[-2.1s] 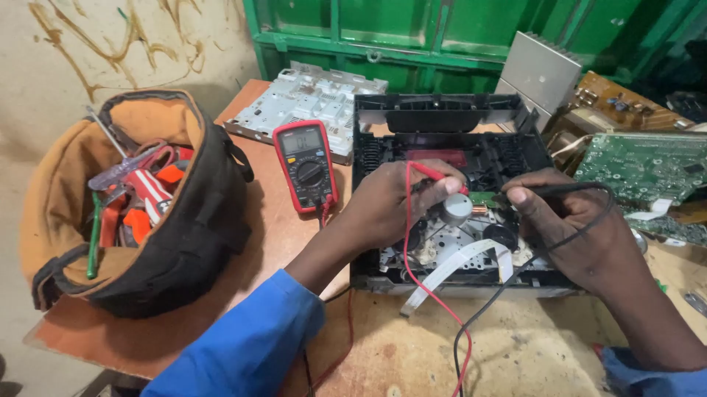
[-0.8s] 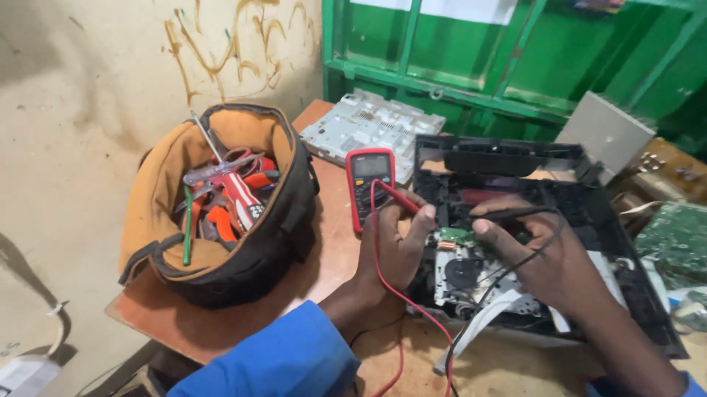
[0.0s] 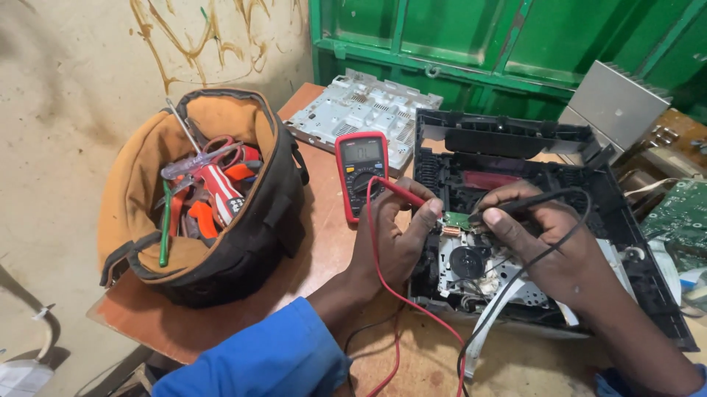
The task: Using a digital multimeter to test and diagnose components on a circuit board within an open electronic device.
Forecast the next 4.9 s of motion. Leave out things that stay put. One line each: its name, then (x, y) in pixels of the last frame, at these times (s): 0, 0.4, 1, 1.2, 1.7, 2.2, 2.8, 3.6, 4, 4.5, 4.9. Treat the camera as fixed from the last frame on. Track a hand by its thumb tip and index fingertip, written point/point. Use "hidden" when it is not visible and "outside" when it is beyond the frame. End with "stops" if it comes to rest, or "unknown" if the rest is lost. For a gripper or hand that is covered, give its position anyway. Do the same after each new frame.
red multimeter probe: (411, 197) (410, 198) (412, 199) (411, 198) (411, 198) (411, 199) (409, 199) (412, 199) (414, 192) (548, 193) (521, 197)
black multimeter probe: (517, 205) (516, 205) (516, 204) (515, 203) (516, 203) (516, 203) (512, 204) (515, 203) (602, 186) (658, 223) (669, 220)
left hand: (437, 199)/(435, 208) (438, 200)/(435, 211) (439, 200)/(436, 211) (438, 200)/(435, 211) (438, 200)/(435, 213) (436, 201)/(433, 213) (435, 201)/(434, 214) (440, 201)/(436, 214) (446, 196)/(448, 207) (589, 209)/(579, 210) (560, 211)/(549, 214)
right hand: (489, 215)/(479, 213) (489, 215)/(478, 212) (490, 215)/(480, 212) (490, 214)/(480, 210) (489, 215)/(480, 209) (489, 215)/(480, 210) (490, 214)/(480, 210) (488, 215)/(479, 211) (568, 187)/(550, 187) (623, 218)/(592, 220) (629, 218)/(605, 217)

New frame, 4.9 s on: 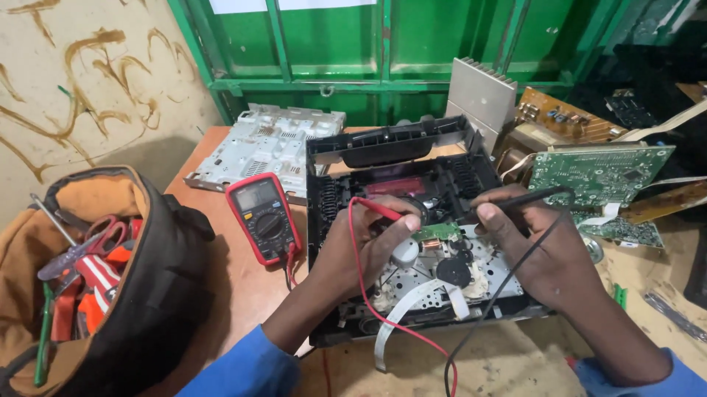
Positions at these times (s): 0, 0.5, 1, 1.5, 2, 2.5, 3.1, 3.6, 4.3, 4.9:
red multimeter probe: (388, 213) (386, 217) (388, 218) (390, 218) (390, 217) (390, 217) (392, 218) (396, 223) (397, 229) (397, 231)
left hand: (419, 220)/(419, 221) (411, 222)/(413, 229) (412, 225)/(413, 230) (414, 224)/(408, 237) (413, 226)/(413, 234) (415, 225)/(412, 235) (415, 226)/(417, 224) (419, 232)/(428, 234) (421, 230)/(392, 249) (421, 232)/(394, 249)
right hand: (485, 208)/(474, 208) (499, 207)/(498, 213) (488, 210)/(491, 220) (489, 208)/(494, 221) (488, 204)/(491, 213) stops

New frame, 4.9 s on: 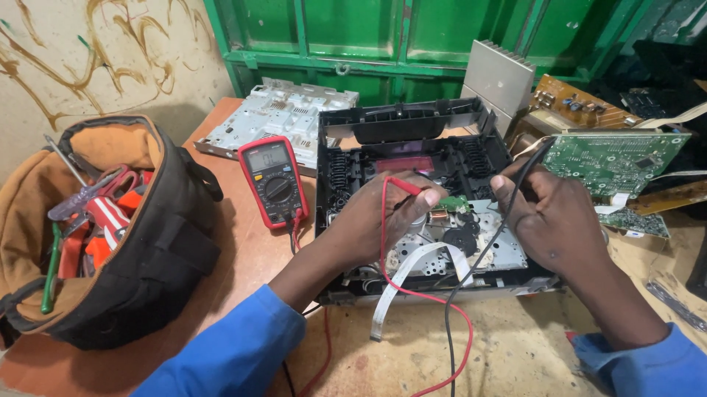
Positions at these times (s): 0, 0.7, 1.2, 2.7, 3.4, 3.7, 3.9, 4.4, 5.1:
black multimeter probe: (525, 170) (525, 169) (523, 170) (522, 170) (521, 170) (525, 168) (530, 167) (529, 169) (547, 217)
left hand: (437, 189)/(407, 211) (436, 193)/(437, 199) (436, 192)/(432, 207) (433, 192)/(441, 189) (435, 191)/(427, 207) (434, 190)/(424, 209) (433, 190)/(414, 212) (436, 190)/(420, 210) (435, 190)/(422, 209)
right hand: (498, 179)/(501, 190) (498, 178)/(499, 190) (498, 179)/(499, 188) (497, 178)/(499, 188) (497, 179)/(498, 190) (499, 181)/(499, 187) (499, 183)/(501, 198) (497, 183)/(500, 194) (505, 236)/(508, 256)

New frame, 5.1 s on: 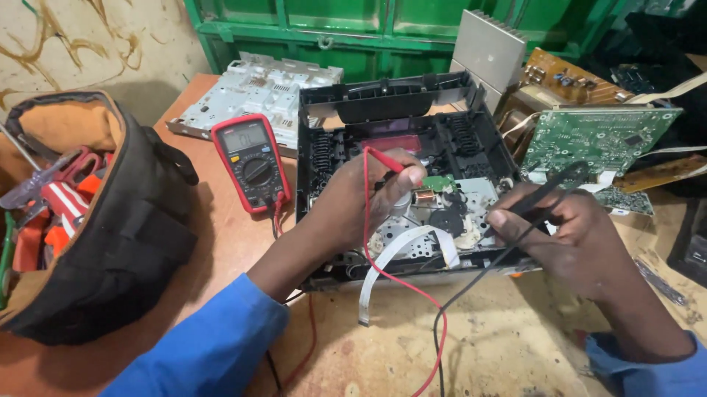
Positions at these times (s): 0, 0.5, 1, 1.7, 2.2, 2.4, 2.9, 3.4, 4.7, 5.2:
black multimeter probe: (536, 196) (532, 200) (533, 195) (535, 201) (528, 210) (518, 225) (499, 241) (510, 222) (514, 221) (468, 240)
right hand: (493, 217)/(495, 237) (490, 216)/(493, 235) (495, 207)/(497, 218) (504, 203)/(488, 212) (499, 208)/(477, 213) (492, 226)/(465, 214) (471, 242)/(448, 223) (483, 222)/(468, 203) (489, 219)/(477, 192) (448, 239)/(430, 209)

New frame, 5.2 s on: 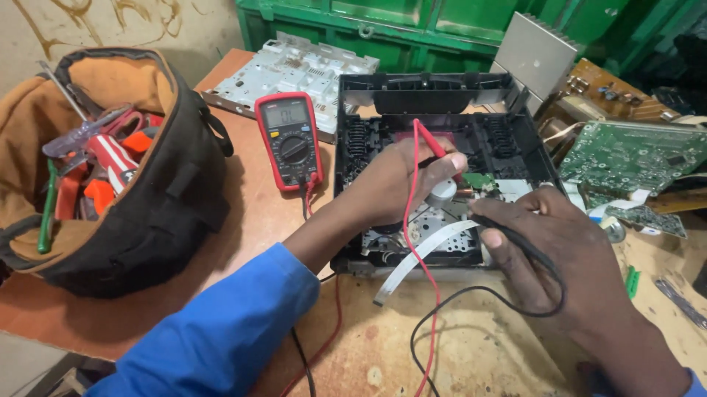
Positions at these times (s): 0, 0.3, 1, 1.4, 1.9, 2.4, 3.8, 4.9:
black multimeter probe: (513, 237) (546, 238) (531, 228) (507, 215) (547, 211) (503, 241) (535, 246) (524, 231)
left hand: (462, 158)/(455, 183) (464, 157)/(455, 184) (464, 155)/(439, 183) (464, 153)/(450, 183) (465, 154)/(453, 185) (463, 155)/(446, 186) stops
right hand: (494, 233)/(473, 203) (526, 236)/(504, 214) (515, 230)/(493, 212) (484, 219)/(464, 202) (522, 212)/(507, 194) (486, 239)/(467, 212) (516, 243)/(494, 220) (507, 232)/(486, 213)

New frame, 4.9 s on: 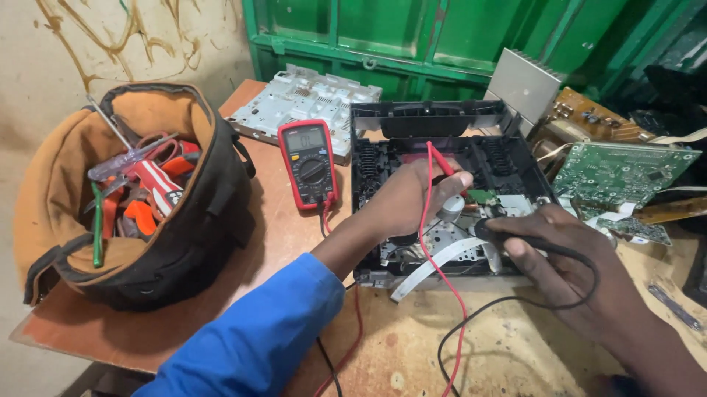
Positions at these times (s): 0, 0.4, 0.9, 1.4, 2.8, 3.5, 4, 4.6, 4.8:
red multimeter probe: (445, 167) (445, 168) (444, 165) (430, 161) (444, 167) stops
black multimeter probe: (528, 240) (541, 222) (574, 206) (532, 184) (537, 189) stops
left hand: (470, 172)/(453, 201) (467, 173)/(444, 200) (468, 171)/(459, 199) (455, 166)/(451, 195) (470, 172)/(461, 189) (469, 174)/(458, 192) (470, 173)/(450, 198) (469, 172)/(447, 201) (470, 171)/(441, 195)
right hand: (513, 241)/(492, 226) (524, 223)/(508, 211) (552, 200)/(529, 192) (508, 188)/(491, 180) (513, 190)/(493, 193) (514, 192)/(496, 201) stops

